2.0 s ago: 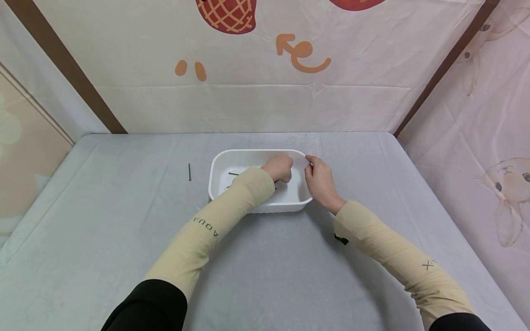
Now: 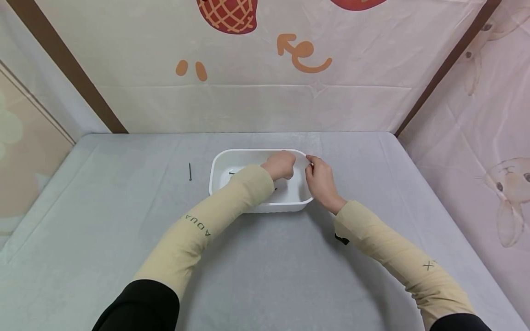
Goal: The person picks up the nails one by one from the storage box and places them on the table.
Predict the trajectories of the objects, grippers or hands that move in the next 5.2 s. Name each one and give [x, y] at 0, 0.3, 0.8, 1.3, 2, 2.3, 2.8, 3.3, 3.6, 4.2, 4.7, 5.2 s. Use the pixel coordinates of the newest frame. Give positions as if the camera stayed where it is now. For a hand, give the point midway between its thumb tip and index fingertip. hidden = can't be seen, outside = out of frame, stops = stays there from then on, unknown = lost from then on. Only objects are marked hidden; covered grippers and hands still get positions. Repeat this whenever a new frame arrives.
dark metal nail: hidden hidden hidden hidden [287, 169] [287, 170] [286, 171] [284, 171] [282, 170] [278, 170] [272, 171] [265, 172]
left hand: [277, 171] [277, 171] [277, 170] [276, 170] [271, 170] [270, 171] [270, 172] [267, 172] [265, 172] [260, 172] [258, 174] [251, 176]

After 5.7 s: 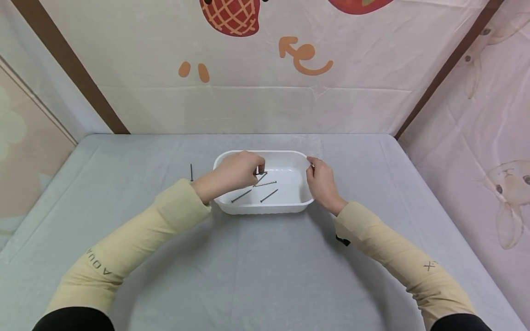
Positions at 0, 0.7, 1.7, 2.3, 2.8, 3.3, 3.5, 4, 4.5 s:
dark metal nail: [259, 174] [247, 175] [228, 172] [215, 172] [206, 169] [200, 169] [198, 171] [194, 180] [193, 185]
left hand: [246, 176] [234, 177] [214, 176] [204, 175] [195, 173] [189, 174] [188, 176] [186, 180] [185, 184]

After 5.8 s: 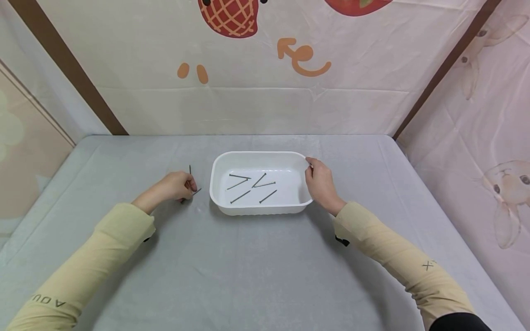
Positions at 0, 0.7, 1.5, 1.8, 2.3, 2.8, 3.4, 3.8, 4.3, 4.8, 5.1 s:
left hand: [181, 193] [183, 189] [188, 177] [190, 172] [195, 168] [203, 166] [212, 166] [218, 163] [228, 160] [239, 156] [244, 159]

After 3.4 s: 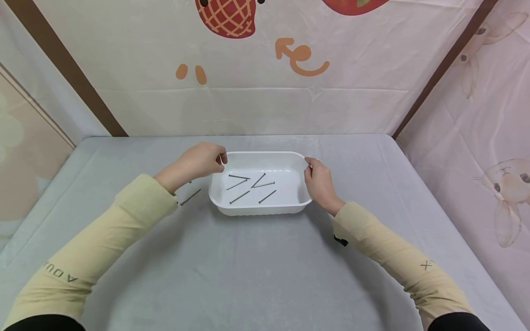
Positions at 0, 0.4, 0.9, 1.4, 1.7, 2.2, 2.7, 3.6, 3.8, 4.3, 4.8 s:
left hand: [211, 166] [217, 164] [226, 160] [238, 157] [243, 159] [251, 162] [258, 167] [263, 177] [264, 178] [266, 181] [265, 185]

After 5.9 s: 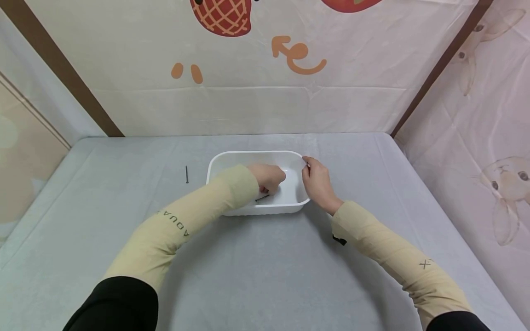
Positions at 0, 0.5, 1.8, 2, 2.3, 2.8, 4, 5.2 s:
dark metal nail: [263, 197] [265, 194] [269, 182] [268, 182] [270, 176] [272, 172] [278, 163] [272, 164]
left hand: [259, 188] [259, 188] [262, 179] [263, 179] [265, 177] [266, 173] [266, 165] [259, 164]

